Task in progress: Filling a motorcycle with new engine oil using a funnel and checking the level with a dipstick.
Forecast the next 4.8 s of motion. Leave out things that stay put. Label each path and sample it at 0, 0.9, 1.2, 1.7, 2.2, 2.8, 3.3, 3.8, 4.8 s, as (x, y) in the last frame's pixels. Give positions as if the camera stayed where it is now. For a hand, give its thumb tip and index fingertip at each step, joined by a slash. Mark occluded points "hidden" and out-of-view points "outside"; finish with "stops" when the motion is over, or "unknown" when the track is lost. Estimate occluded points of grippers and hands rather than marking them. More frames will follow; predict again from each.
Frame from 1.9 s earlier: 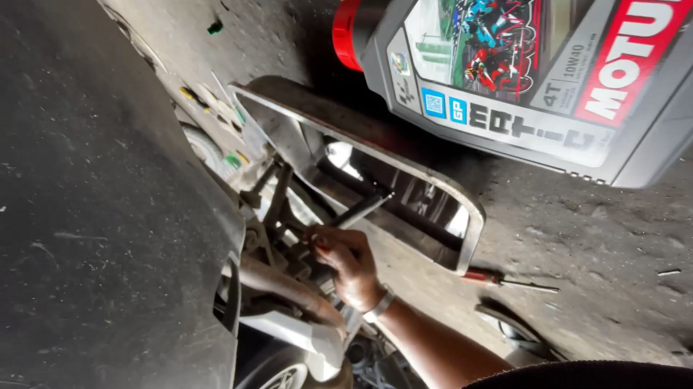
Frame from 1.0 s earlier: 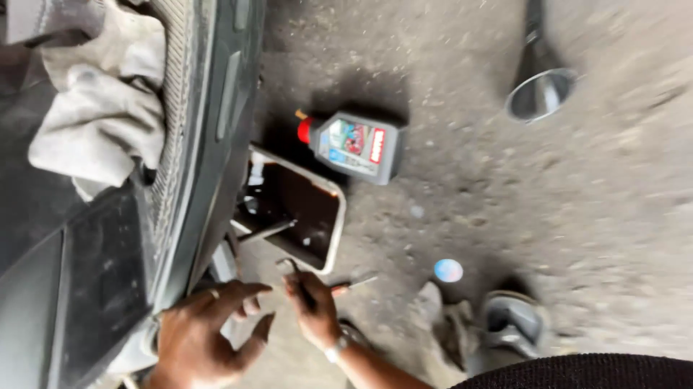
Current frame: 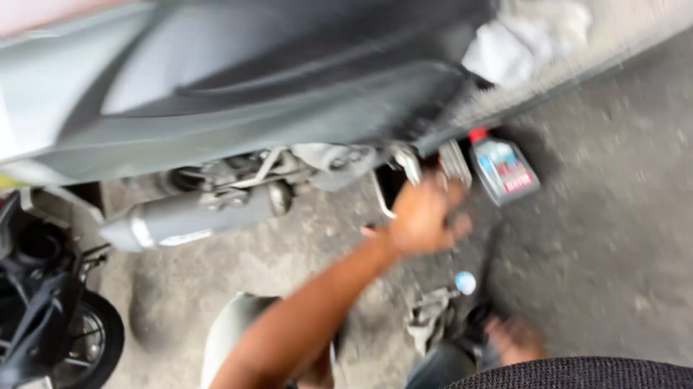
grey Motul oil bottle: (505, 170) (505, 170) (505, 170) (505, 170) (505, 170) (499, 171) (489, 182) (491, 247) (481, 294)
black long-spout funnel: (482, 313) (264, 249) (249, 206) (249, 212) stops
red bottle cap: (478, 135) (478, 135) (478, 135) (478, 135) hidden hidden (479, 141) (511, 205) (469, 272)
left hand: (465, 223)/(462, 199) (216, 294)/(218, 279) (216, 270)/(201, 238) (248, 258)/(227, 226) (356, 296)/(366, 274) (363, 273)/(366, 257) (461, 231)/(459, 222) (465, 264)/(465, 248) (484, 264)/(460, 259)
right hand: (494, 316)/(495, 337) (300, 246)/(299, 262) (283, 205)/(285, 223) (274, 260)/(284, 267) unknown

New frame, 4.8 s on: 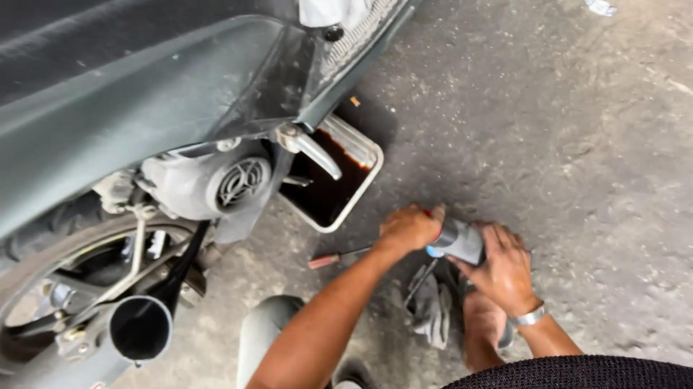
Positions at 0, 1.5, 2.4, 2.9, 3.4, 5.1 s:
grey Motul oil bottle: (460, 241) (503, 218) (526, 231) (532, 247) (550, 261) hidden
red bottle cap: (435, 225) (476, 210) (431, 220) (403, 219) (376, 219) (376, 219)
left hand: (443, 207)/(419, 222) (486, 181)/(457, 202) (450, 196)/(437, 203) (523, 238)/(534, 216) (572, 256)/(553, 233) (560, 257)/(552, 249)
right hand: (449, 264)/(475, 235) (496, 236)/(514, 205) (514, 249)/(549, 223) (514, 256)/(546, 229) (529, 266)/(559, 240) (530, 266)/(557, 252)

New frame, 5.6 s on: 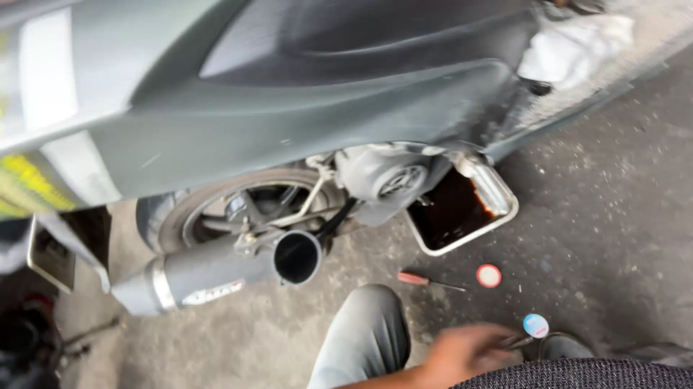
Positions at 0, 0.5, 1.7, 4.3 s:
grey Motul oil bottle: hidden hidden (360, 251) (377, 243)
left hand: (504, 356)/(512, 335) (318, 279)/(281, 250) (315, 268)/(279, 229) unknown

